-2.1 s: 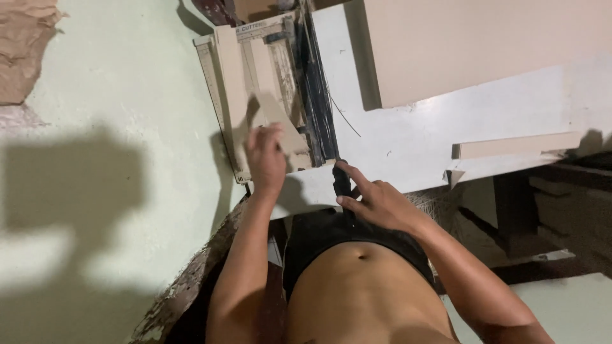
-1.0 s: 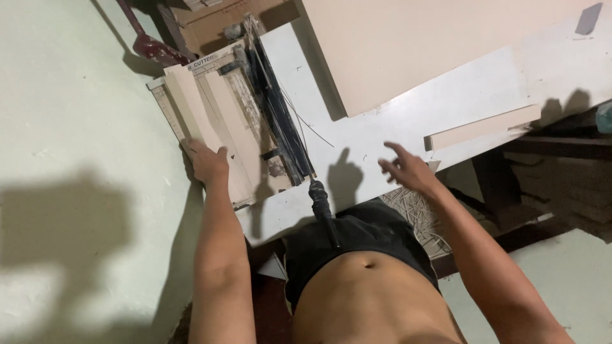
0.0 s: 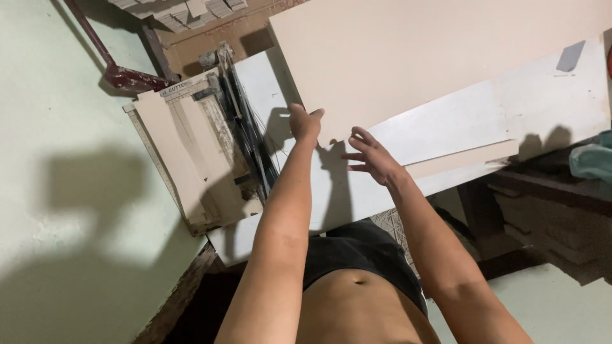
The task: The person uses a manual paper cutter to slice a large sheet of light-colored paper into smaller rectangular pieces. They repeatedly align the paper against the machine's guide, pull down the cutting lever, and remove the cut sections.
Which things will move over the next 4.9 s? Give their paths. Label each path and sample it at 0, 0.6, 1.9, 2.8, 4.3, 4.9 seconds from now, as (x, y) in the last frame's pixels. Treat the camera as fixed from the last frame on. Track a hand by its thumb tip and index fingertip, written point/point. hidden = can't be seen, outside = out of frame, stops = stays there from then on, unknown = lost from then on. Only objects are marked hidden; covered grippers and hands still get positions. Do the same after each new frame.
paper cutter lever with black handle: (278, 223) (278, 223) (278, 223) (283, 215) (293, 221) (288, 209)
large beige paper sheet: (426, 48) (423, 52) (358, 107) (351, 123) (360, 108) (323, 115)
left hand: (323, 109)/(300, 106) (321, 95)/(321, 99) (253, 164)/(233, 132) (251, 166)/(235, 127) (253, 174)/(237, 137) (257, 176)/(242, 135)
right hand: (347, 137)/(355, 129) (374, 121)/(370, 127) (300, 171)/(302, 175) (284, 233)/(287, 205) (318, 168)/(321, 169) (284, 225)/(288, 200)

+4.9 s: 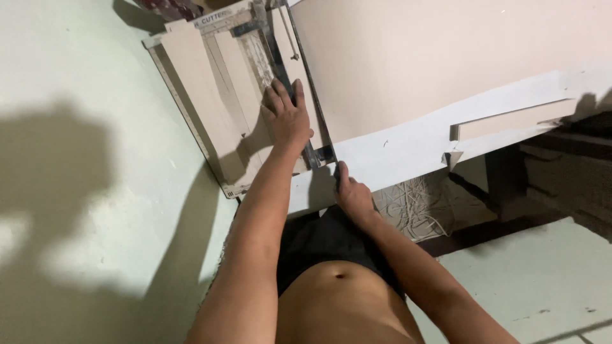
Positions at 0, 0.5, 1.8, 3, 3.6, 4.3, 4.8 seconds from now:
paper cutter lever with black handle: (338, 172) (344, 186) (343, 184) (343, 184) (343, 184) (340, 183) (348, 186)
large beige paper sheet: (445, 53) (445, 53) (474, 53) (448, 60) (441, 58) (452, 61) (452, 61)
beige paper strip: (299, 76) (299, 76) (204, 96) stops
left hand: (310, 133)/(296, 83) (310, 134)/(303, 93) (233, 126)/(177, 97) (307, 118)/(292, 76) (312, 122)/(296, 76) (306, 129)/(294, 82) (319, 113)/(323, 115)
right hand: (338, 189)/(343, 161) (332, 210)/(348, 172) (410, 137)/(417, 139) (377, 140)/(378, 139) (374, 138)/(371, 143) (339, 205)/(349, 174) (360, 210)/(366, 174)

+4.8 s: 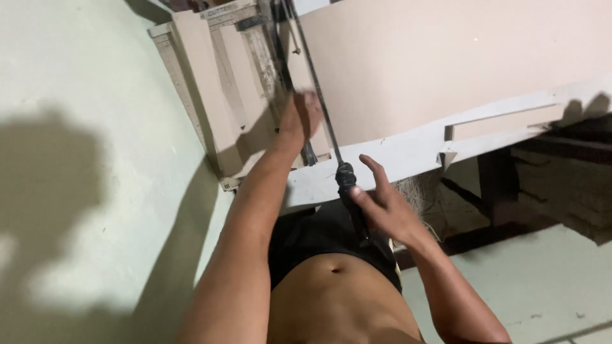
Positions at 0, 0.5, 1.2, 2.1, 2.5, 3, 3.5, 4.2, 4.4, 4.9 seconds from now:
paper cutter lever with black handle: (345, 174) (345, 176) (345, 176) (345, 176) (346, 176) (346, 176) (334, 167) (345, 175) stops
large beige paper sheet: (449, 57) (454, 48) (445, 58) (446, 53) (447, 49) (442, 55) (439, 46) (439, 46) (439, 46) (451, 57)
beige paper strip: (303, 76) (204, 90) (208, 85) (208, 85) hidden hidden hidden hidden hidden hidden
beige paper strip: hidden hidden hidden (302, 79) (216, 84) (204, 88) (204, 88) (204, 88) hidden hidden
beige paper strip: hidden hidden hidden hidden hidden hidden (303, 71) (236, 76) (208, 78) (209, 79)
left hand: (318, 107)/(322, 110) (224, 133)/(226, 138) (319, 117)/(294, 62) (317, 109)/(314, 99) (240, 129)/(239, 134) (311, 123)/(296, 73) (310, 125)/(295, 71) (267, 133)/(266, 138) (250, 132)/(248, 107) (239, 120)/(201, 89)
right hand: (357, 192)/(364, 161) (410, 121)/(421, 129) (381, 118)/(385, 127) (351, 179)/(353, 163) (408, 122)/(413, 131) (378, 123)/(380, 122) (333, 181)/(339, 157) (351, 178)/(348, 159) (374, 147)/(373, 139) (412, 139)/(419, 137)

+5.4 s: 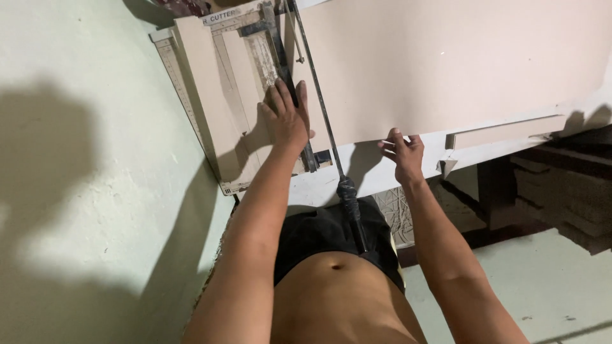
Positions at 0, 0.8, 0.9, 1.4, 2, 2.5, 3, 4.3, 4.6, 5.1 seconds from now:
paper cutter lever with black handle: (346, 187) (346, 186) (345, 189) (345, 189) (345, 189) (345, 189) (338, 173) (343, 189) stops
large beige paper sheet: (449, 62) (438, 64) (438, 64) (438, 64) (452, 84) (441, 78) (441, 78) (436, 75) (439, 68) (439, 68)
beige paper strip: hidden (303, 87) (303, 105) (202, 84) (206, 91) (206, 91) (206, 91) hidden hidden hidden
left hand: (312, 135)/(301, 83) (301, 99)/(287, 91) (322, 130)/(311, 121) (234, 137)/(238, 138) (282, 136)/(285, 118) (310, 134)/(295, 87) (310, 136)/(301, 86) (311, 129)/(298, 84) (308, 129)/(297, 84) (320, 128)/(317, 117)
right hand: (395, 127)/(394, 130) (348, 192)/(355, 171) (353, 161)/(350, 150) (362, 130)/(362, 130) (398, 152)/(402, 151) (368, 140)/(366, 146) (335, 193)/(341, 167) (373, 135)/(371, 142) (326, 204)/(348, 165) (361, 182)/(363, 171)

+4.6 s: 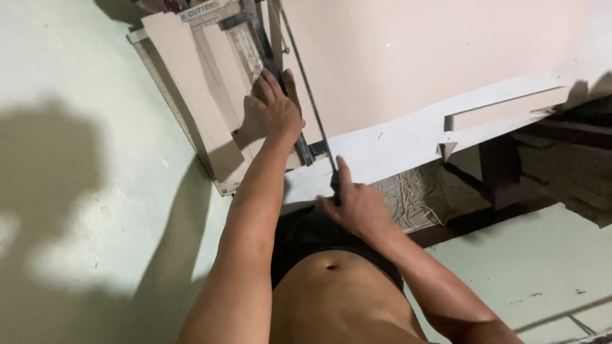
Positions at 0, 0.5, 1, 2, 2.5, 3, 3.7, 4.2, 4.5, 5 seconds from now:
paper cutter lever with black handle: (337, 180) (342, 178) (342, 179) (335, 164) (342, 178) (342, 178) (334, 167) (344, 177) stops
large beige paper sheet: (426, 50) (426, 50) (432, 56) (427, 47) (427, 47) (403, 49) (413, 52) (413, 52) (418, 54) (400, 57)
beige paper strip: hidden (296, 74) (190, 89) (196, 92) (196, 92) hidden hidden hidden hidden hidden
beige paper strip: hidden hidden hidden (294, 67) (251, 92) (194, 94) (194, 94) (194, 94) hidden hidden
beige paper strip: hidden hidden hidden hidden hidden hidden (294, 73) (293, 86) (205, 93) (204, 90)
left hand: (300, 122)/(284, 76) (311, 120)/(307, 108) (231, 136)/(245, 132) (303, 125)/(290, 76) (288, 153)/(287, 156) (286, 124)/(285, 94) (304, 126)/(286, 72) (312, 139)/(303, 148) (241, 148)/(249, 147) (312, 127)/(289, 76)
right hand: (321, 198)/(342, 157) (355, 174)/(358, 162) (396, 133)/(405, 133) (336, 185)/(339, 157) (400, 111)/(414, 119) (379, 121)/(381, 120) (328, 180)/(339, 159) (375, 142)/(382, 138) (408, 120)/(413, 125) (374, 125)/(373, 130)

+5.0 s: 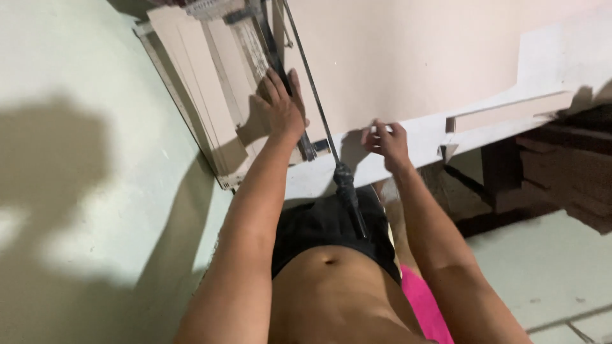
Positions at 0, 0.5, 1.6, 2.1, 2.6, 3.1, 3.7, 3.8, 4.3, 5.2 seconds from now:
paper cutter lever with black handle: (342, 174) (336, 160) (342, 177) (342, 177) (342, 177) (342, 177) (338, 166) (338, 159) (346, 172) (344, 174)
large beige paper sheet: (402, 55) (411, 56) (411, 56) (414, 53) (417, 59) (398, 61) (409, 58) (409, 58) (409, 58) (480, 69)
beige paper strip: hidden (299, 66) (206, 76) (205, 81) (207, 86) (207, 86) (207, 86) (207, 86) (207, 86) hidden
beige paper strip: hidden hidden hidden hidden hidden hidden (301, 66) (301, 66) (300, 85) (202, 88)
left hand: (312, 124)/(291, 72) (307, 122)/(293, 71) (244, 126)/(241, 119) (226, 119)/(192, 88) (259, 114)/(241, 75) (314, 124)/(296, 80) (308, 124)/(294, 76) (309, 124)/(294, 76) (316, 139)/(319, 139) (234, 134)/(197, 103)
right hand: (374, 123)/(373, 128) (333, 178)/(341, 153) (319, 147)/(320, 124) (323, 146)/(324, 125) (408, 115)/(414, 121) (377, 122)/(376, 123) (337, 183)/(340, 162) (337, 180)/(341, 158) (345, 189)/(346, 164) (538, 101)/(553, 103)

